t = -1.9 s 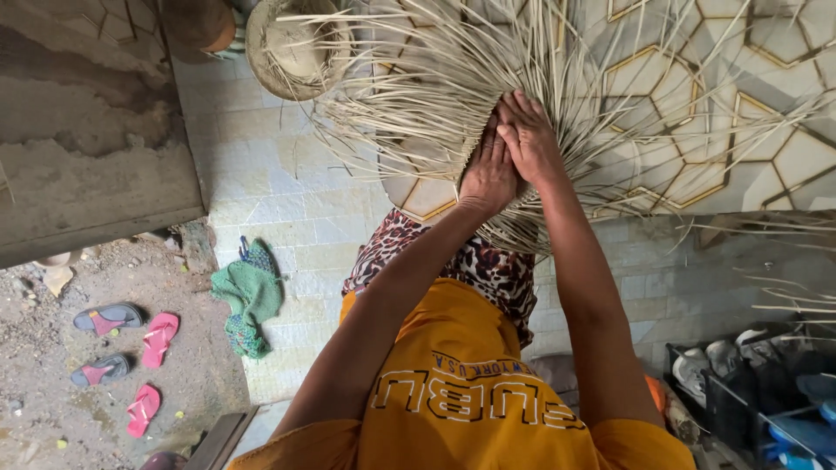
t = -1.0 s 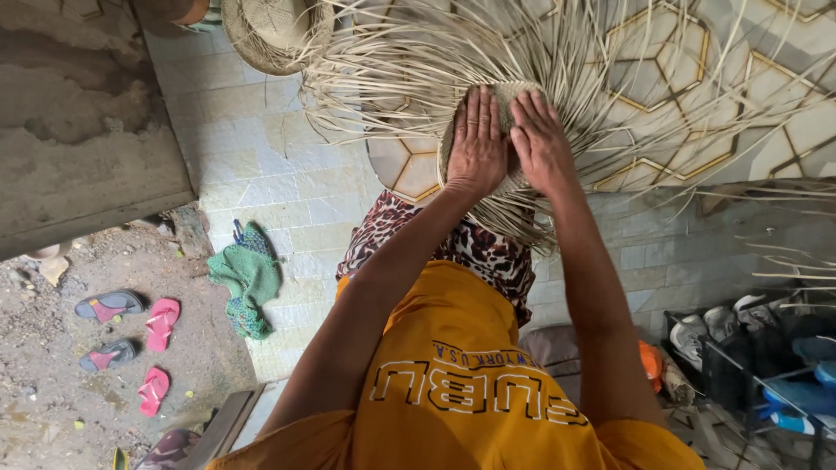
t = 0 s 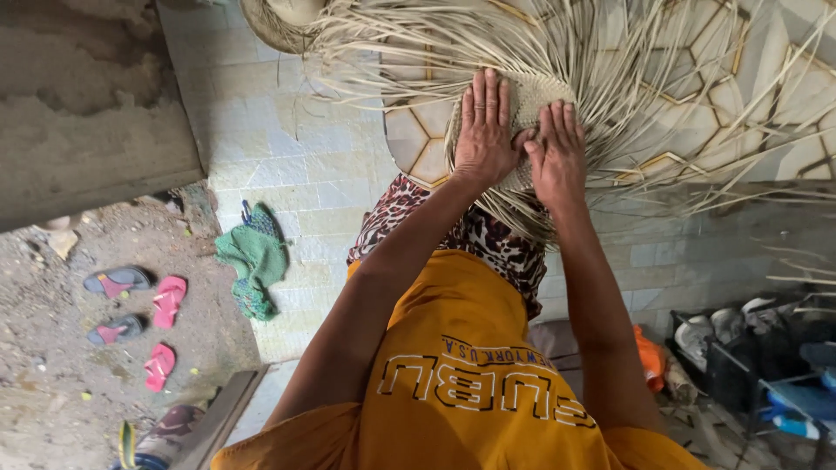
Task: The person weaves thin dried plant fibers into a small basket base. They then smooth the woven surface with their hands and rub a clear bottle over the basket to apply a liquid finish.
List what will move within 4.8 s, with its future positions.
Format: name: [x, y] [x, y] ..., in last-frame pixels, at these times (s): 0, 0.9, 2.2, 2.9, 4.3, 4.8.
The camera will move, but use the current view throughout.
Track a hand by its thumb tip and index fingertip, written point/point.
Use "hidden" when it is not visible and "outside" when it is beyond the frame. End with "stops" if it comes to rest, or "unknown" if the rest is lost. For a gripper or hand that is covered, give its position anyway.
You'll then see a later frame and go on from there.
round woven straw basket base with loose fibers: [513, 128] [530, 121] [568, 146] [537, 118] [512, 93] [511, 97]
clear glass bottle with label: hidden hidden hidden hidden [551, 117] [557, 100]
left hand: [533, 127]/[504, 79] [546, 122]/[521, 76] [583, 159]/[560, 107] [548, 127]/[528, 80] [507, 114]/[518, 88] [511, 123]/[517, 86]
right hand: [530, 138]/[546, 105] [626, 241]/[609, 248] [632, 220]/[631, 222] [643, 251]/[644, 250] [563, 98]/[576, 83] [522, 113]/[596, 84]

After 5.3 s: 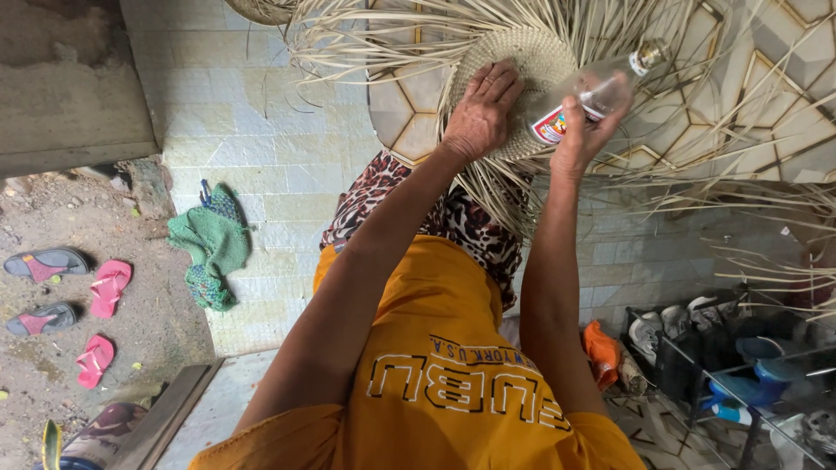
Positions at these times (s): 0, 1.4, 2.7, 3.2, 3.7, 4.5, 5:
round woven straw basket base with loose fibers: [515, 91] [507, 96] [494, 106] [492, 99] [492, 99] [489, 112] [489, 102]
clear glass bottle with label: [592, 95] [590, 73] [564, 27] [552, 120] [561, 42] [559, 132] [553, 94]
left hand: [518, 113]/[523, 78] [507, 109]/[519, 63] [513, 122]/[519, 84] [503, 115]/[500, 76] [502, 110]/[498, 68] [506, 136]/[503, 88] [494, 122]/[477, 76]
right hand: [568, 100]/[622, 76] [563, 76]/[631, 51] [551, 42]/outside [545, 133]/[589, 98] [548, 62]/[589, 16] [547, 144]/[578, 98] [532, 106]/[568, 62]

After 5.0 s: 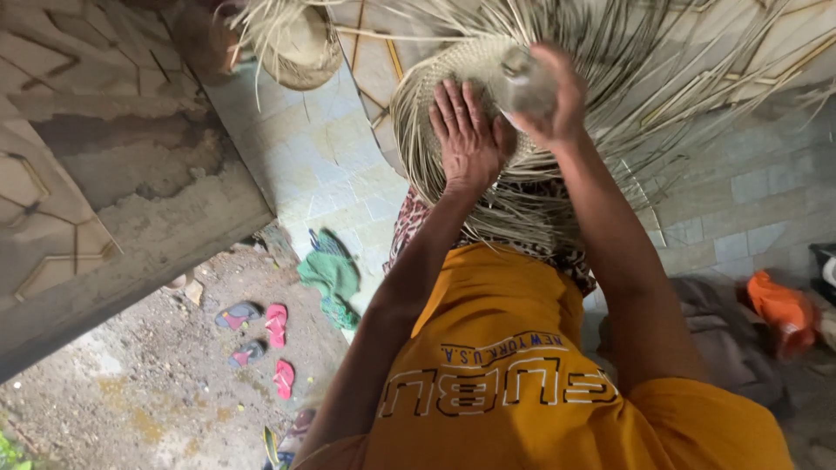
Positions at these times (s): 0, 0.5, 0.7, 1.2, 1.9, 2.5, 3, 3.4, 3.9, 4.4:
clear glass bottle with label: [526, 86] [504, 26] [546, 117] [522, 78] [545, 115] [544, 44] [523, 123] [512, 65] [502, 26] [486, 28]
left hand: [500, 121]/[465, 86] [500, 126]/[477, 88] [502, 134]/[488, 94] [500, 126]/[482, 88] [512, 131]/[491, 90] [478, 130]/[489, 85] [491, 114]/[464, 77] [493, 116]/[469, 78] [498, 118]/[476, 81] [499, 117]/[480, 81]
right hand: [508, 107]/[530, 49] [499, 58]/outside [537, 132]/[556, 73] [516, 93]/[537, 33] [539, 124]/[554, 72] [544, 70]/[560, 8] [534, 126]/[537, 89] [513, 79]/[526, 32] [508, 54]/outside [484, 42]/outside

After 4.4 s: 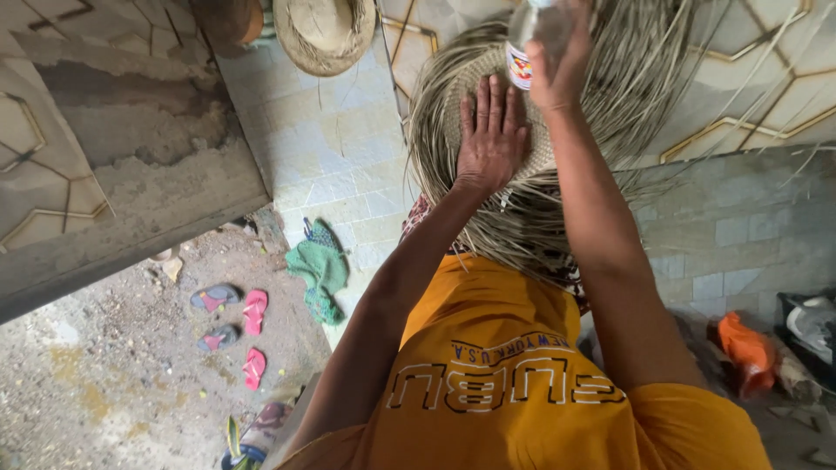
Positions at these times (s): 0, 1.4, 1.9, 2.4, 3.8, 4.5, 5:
clear glass bottle with label: [536, 37] [553, 55] [566, 108] [562, 136] [550, 44] [563, 133] [560, 114]
right hand: [533, 50]/outside [551, 69]/[574, 20] [567, 116]/[585, 78] [565, 150]/[576, 101] [561, 52]/[575, 6] [571, 148]/[589, 99] [573, 125]/[586, 74]

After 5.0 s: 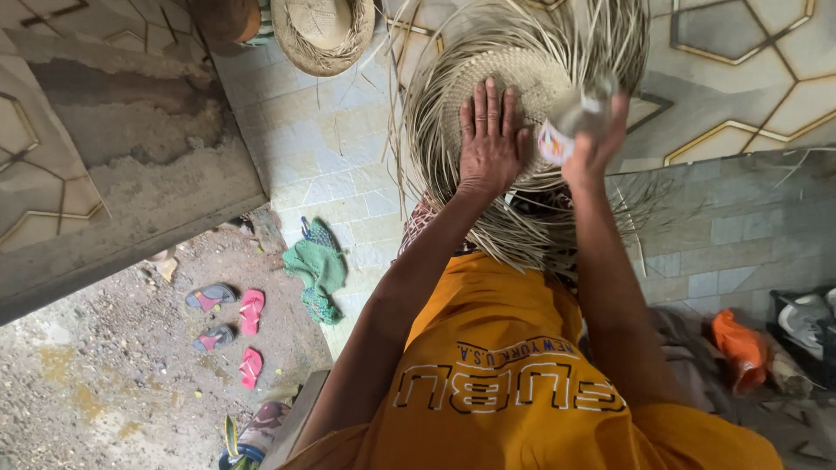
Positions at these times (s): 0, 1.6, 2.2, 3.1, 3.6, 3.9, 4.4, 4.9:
clear glass bottle with label: [572, 121] hidden [548, 35] [587, 131] [583, 43] [566, 135] [558, 54] [553, 28]
left hand: [526, 130]/[507, 89] [523, 131]/[514, 94] [525, 125]/[518, 89] [529, 134]/[517, 91] [518, 131]/[523, 93] [517, 122]/[491, 82] [517, 125]/[497, 87] [524, 125]/[501, 84]

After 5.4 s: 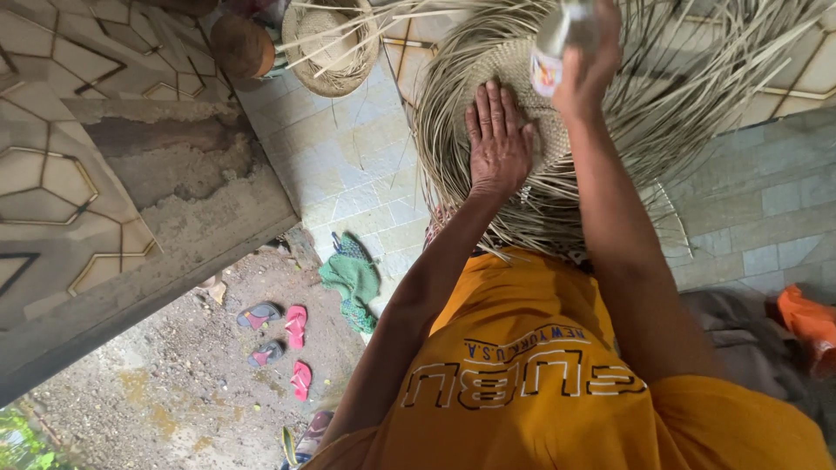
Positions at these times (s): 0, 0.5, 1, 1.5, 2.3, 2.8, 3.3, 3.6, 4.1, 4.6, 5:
round woven straw basket base with loose fibers: [522, 104] [523, 99] [521, 93] [519, 96] [519, 103] [517, 100] [516, 99] [517, 101] [517, 106] [508, 113] [507, 112]
clear glass bottle with label: [560, 46] [558, 137] [545, 98] [524, 40] [542, 135] [540, 124] [528, 105] [524, 79] [561, 131] [569, 62] [547, 146]
left hand: [528, 126]/[502, 92] [526, 124]/[492, 85] [508, 129]/[496, 86] [512, 125]/[496, 86] [521, 130]/[489, 89] [522, 136]/[494, 95] [517, 130]/[490, 93] [520, 133]/[492, 94] [515, 135]/[495, 97] [507, 127]/[497, 91] [516, 135]/[476, 98]
right hand: [569, 50]/[590, 10] [566, 146]/[575, 97] [536, 91]/[557, 53] [528, 67]/[541, 14] [542, 145]/[551, 94] [541, 139]/[552, 85] [521, 111]/[540, 69] [523, 99]/[535, 50] [564, 142]/[572, 95] [580, 76]/[592, 20] [554, 169]/[562, 113]

